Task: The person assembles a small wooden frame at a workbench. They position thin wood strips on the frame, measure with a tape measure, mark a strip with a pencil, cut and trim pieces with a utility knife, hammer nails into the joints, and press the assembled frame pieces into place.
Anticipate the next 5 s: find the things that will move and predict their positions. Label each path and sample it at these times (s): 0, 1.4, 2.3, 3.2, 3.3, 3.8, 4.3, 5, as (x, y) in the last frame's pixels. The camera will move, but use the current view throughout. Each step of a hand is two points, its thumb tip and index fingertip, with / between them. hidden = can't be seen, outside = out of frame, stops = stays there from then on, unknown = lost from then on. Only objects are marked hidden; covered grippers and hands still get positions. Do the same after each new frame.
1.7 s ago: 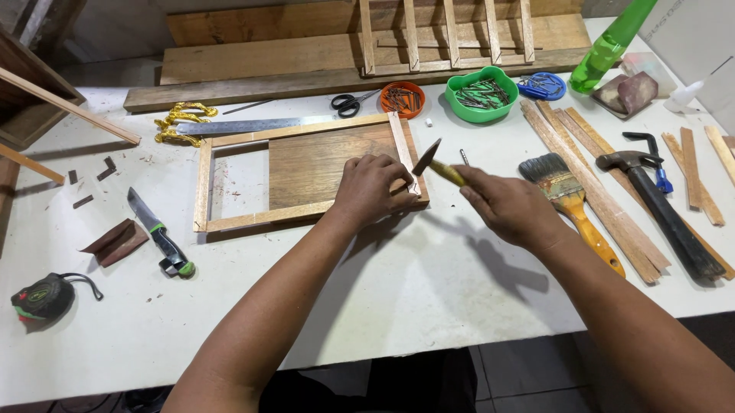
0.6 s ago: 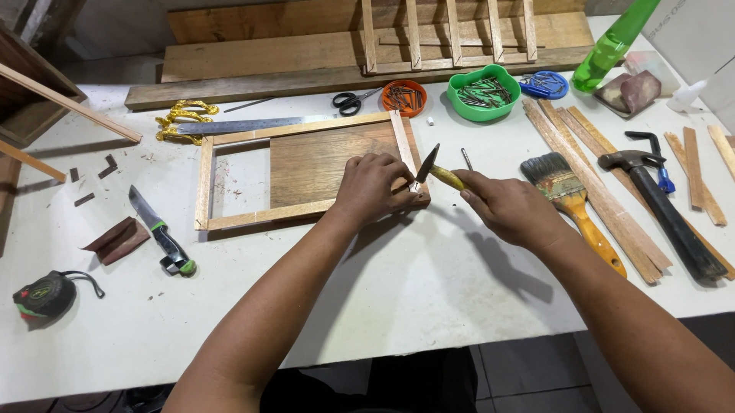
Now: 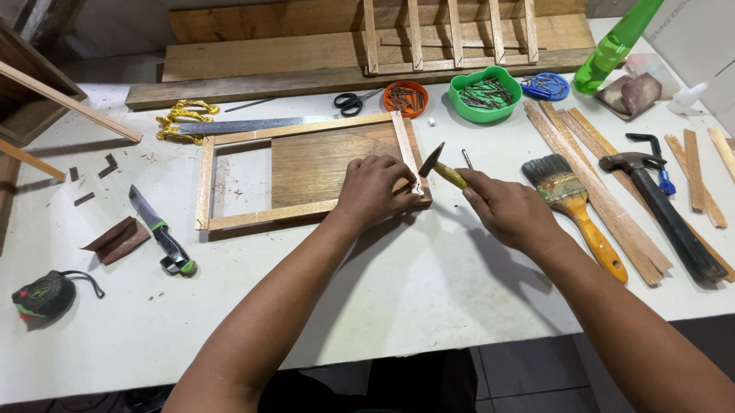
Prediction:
small hammer with yellow and black handle: (486, 196) (515, 213) (539, 209) stops
rectangular wooden frame: (310, 170) (308, 168) (321, 165) (338, 161) (343, 162) (341, 161) (341, 162) (334, 162)
left hand: (421, 201)/(410, 183) (480, 193)/(472, 159) (247, 186)/(235, 168) (291, 213)/(287, 207) (297, 213)/(294, 208) (298, 216)/(292, 204) (302, 218)/(291, 206) (316, 219)/(307, 195)
right hand: (463, 195)/(457, 175) (489, 189)/(499, 165) (337, 182)/(344, 167) (347, 206)/(351, 195) (353, 205)/(356, 195) (352, 205)/(353, 194) (350, 204)/(352, 194) (332, 206)/(334, 189)

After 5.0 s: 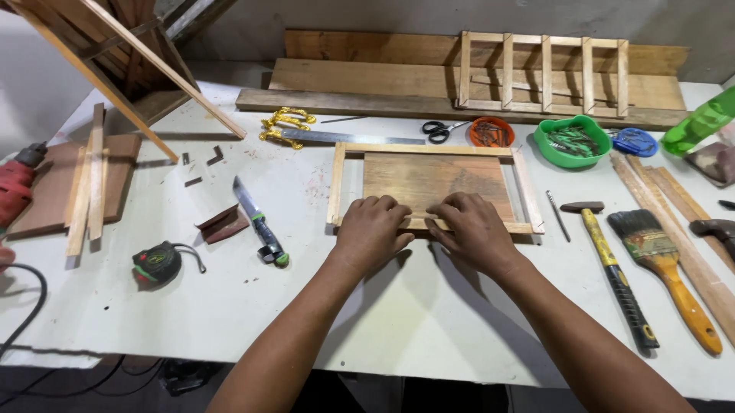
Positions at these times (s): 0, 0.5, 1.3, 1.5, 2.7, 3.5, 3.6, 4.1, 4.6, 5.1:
knife with black and green handle: (257, 218) (257, 218) (308, 189) (361, 192) (390, 124) stops
left hand: (410, 238)/(404, 213) (274, 233)/(266, 206) (301, 200)/(299, 183) (340, 192)/(347, 185) (370, 128)/(378, 121) (208, 237)/(206, 215) (207, 238)/(208, 221) (312, 220)/(314, 190) (486, 233)/(488, 195) (638, 274)/(651, 241)
right hand: (429, 229)/(432, 213) (288, 239)/(286, 217) (335, 214)/(326, 193) (392, 208)/(383, 192) (418, 128)/(413, 117) (237, 238)/(219, 212) (234, 239)/(221, 212) (320, 235)/(310, 199) (497, 235)/(506, 204) (660, 280)/(682, 250)

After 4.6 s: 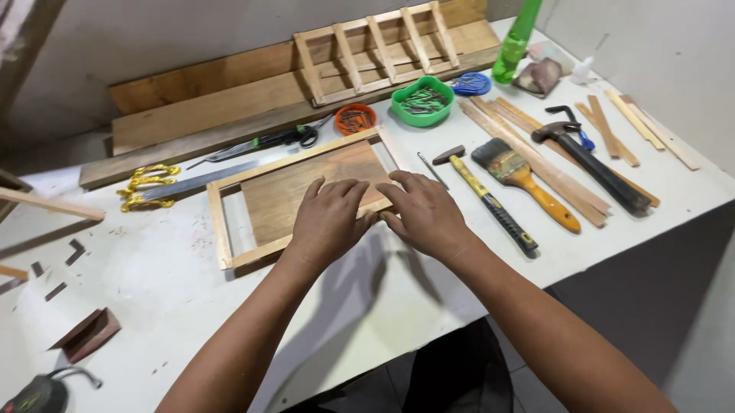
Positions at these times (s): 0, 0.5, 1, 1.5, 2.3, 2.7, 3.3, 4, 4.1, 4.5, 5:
short thin wood strip: (603, 125) (603, 125) (603, 125) (610, 112) (586, 108) (605, 101) (616, 126) stops
thin pale wood strip: (634, 119) (634, 119) (634, 119) (634, 119) (634, 119) (634, 119) (664, 106) (707, 71) stops
thin tan wood strip: (660, 132) (660, 132) (660, 132) (660, 132) (660, 132) (660, 132) (660, 132) (668, 133) (661, 134) (654, 126) (629, 130)
left hand: (375, 217)/(364, 183) (502, 204)/(502, 174) (585, 168)/(600, 146) (612, 151)/(608, 130) (587, 121)/(582, 116) (604, 129)/(599, 126) (613, 146)/(617, 131) (612, 151)/(614, 140) (610, 148)/(615, 144) (612, 147)/(616, 126) (614, 150)/(630, 135)
right hand: (385, 215)/(381, 185) (517, 202)/(523, 173) (612, 160)/(615, 140) (622, 144)/(629, 131) (599, 139)/(610, 126) (609, 138)/(598, 142) (651, 153)/(664, 137) (660, 159)/(679, 139) (659, 159)/(671, 144) (657, 146)/(656, 135) (640, 146)/(637, 135)

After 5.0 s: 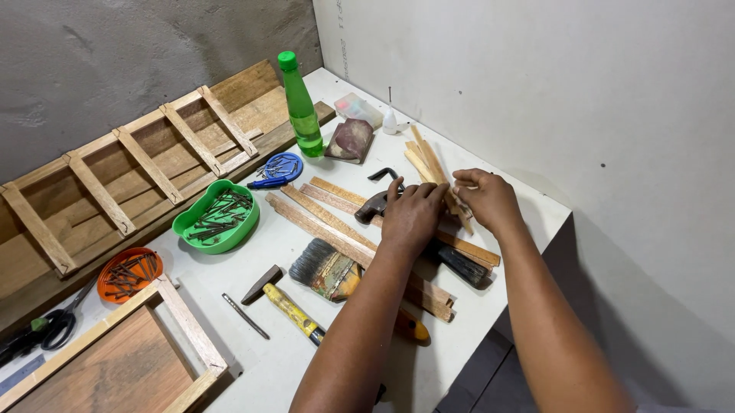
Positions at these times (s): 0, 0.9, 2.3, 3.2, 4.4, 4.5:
thin tan wood strip: (441, 179) (446, 148) outside outside outside outside
left hand: (435, 203)/(444, 183) (449, 207)/(449, 168) outside/(112, 390) outside outside outside
right hand: (457, 190)/(453, 176) (461, 187)/(455, 181) outside/(135, 386) outside outside outside

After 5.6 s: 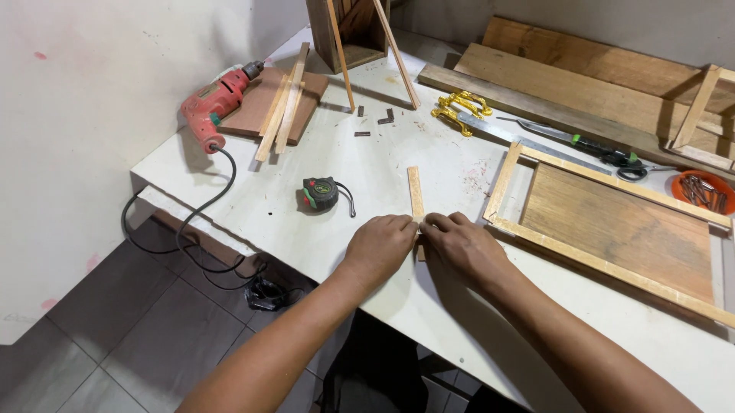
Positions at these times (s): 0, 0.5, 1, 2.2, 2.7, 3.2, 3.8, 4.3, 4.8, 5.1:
folded brown sandpaper: (420, 233) (418, 232) (417, 198) (419, 209) (410, 179) (417, 205) (414, 198) (413, 248) (415, 195) (413, 207)
thin tan wood strip: (417, 212) (418, 204) (421, 207) (421, 203) (421, 205) (417, 202) (422, 206) (419, 206) (422, 202) (422, 198)
left hand: (410, 239)/(407, 233) (411, 241)/(409, 195) (422, 240)/(403, 179) (418, 234)/(405, 173) (423, 238)/(402, 177) (411, 237)/(409, 172) (407, 187)/(416, 189) (395, 184)/(418, 184) (403, 184)/(420, 184) (404, 178)/(419, 181)
right hand: (432, 245)/(423, 226) (429, 239)/(423, 217) (426, 200)/(421, 192) (423, 229)/(425, 214) (423, 199)/(418, 187) (424, 218)/(422, 209) (422, 211)/(422, 211) (432, 258)/(421, 243) (421, 203)/(418, 200) (422, 224)/(420, 211)

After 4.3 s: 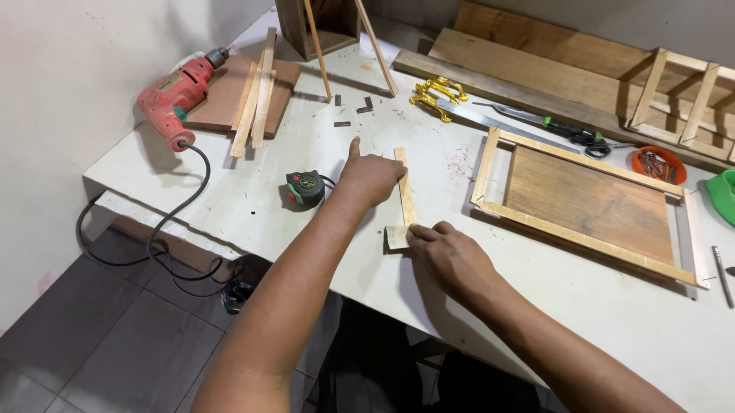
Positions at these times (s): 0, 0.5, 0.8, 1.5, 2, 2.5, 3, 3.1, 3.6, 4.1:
folded brown sandpaper: (401, 237) (399, 183) (398, 197) (405, 180) (396, 224) (408, 181) (396, 220) (397, 208) (397, 178) (402, 201)
left hand: (381, 173)/(403, 173) (389, 173)/(405, 172) (390, 167)/(405, 169) (397, 171)/(405, 175) (382, 170)/(399, 169) (399, 175)/(413, 170) (387, 171)/(408, 152) (391, 173)/(409, 151) (400, 219)/(392, 154) (398, 214)/(387, 151)
right hand: (423, 247)/(411, 233) (409, 192)/(406, 189) (412, 213)/(409, 200) (405, 191)/(411, 192) (415, 236)/(409, 222) (412, 204)/(408, 201) (418, 236)/(410, 218) (415, 226)/(411, 209) (398, 206)/(395, 197) (407, 216)/(405, 196)

